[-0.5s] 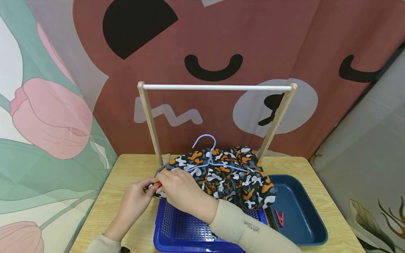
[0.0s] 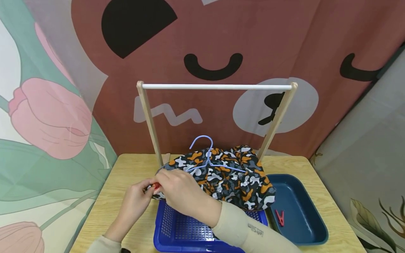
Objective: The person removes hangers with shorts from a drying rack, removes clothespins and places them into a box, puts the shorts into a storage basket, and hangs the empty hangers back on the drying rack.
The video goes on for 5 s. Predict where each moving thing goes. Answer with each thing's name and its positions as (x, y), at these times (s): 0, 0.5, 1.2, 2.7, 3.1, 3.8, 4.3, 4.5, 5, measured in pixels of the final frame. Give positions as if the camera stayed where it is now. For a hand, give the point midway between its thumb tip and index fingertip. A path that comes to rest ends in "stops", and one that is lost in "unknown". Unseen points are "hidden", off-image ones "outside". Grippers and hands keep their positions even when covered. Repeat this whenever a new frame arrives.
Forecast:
red clothespin: (156, 186) (166, 196) (203, 198) (285, 181) (299, 183) (299, 195) (297, 216) (295, 220) (295, 222)
right hand: (155, 187) (162, 194) (200, 199) (286, 183) (298, 184) (297, 200) (297, 214) (296, 217) (294, 218)

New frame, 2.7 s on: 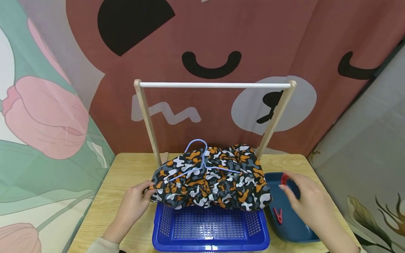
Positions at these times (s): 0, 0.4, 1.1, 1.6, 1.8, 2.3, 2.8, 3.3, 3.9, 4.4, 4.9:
red clothespin: (284, 180) (298, 181) (297, 194) (295, 214) (294, 218) (293, 220) (291, 218) (290, 218) (290, 218) (290, 218) hidden
right hand: (284, 182) (296, 183) (295, 198) (295, 212) (294, 215) (292, 216) (294, 214) (288, 194) (279, 178) (269, 175) (256, 174)

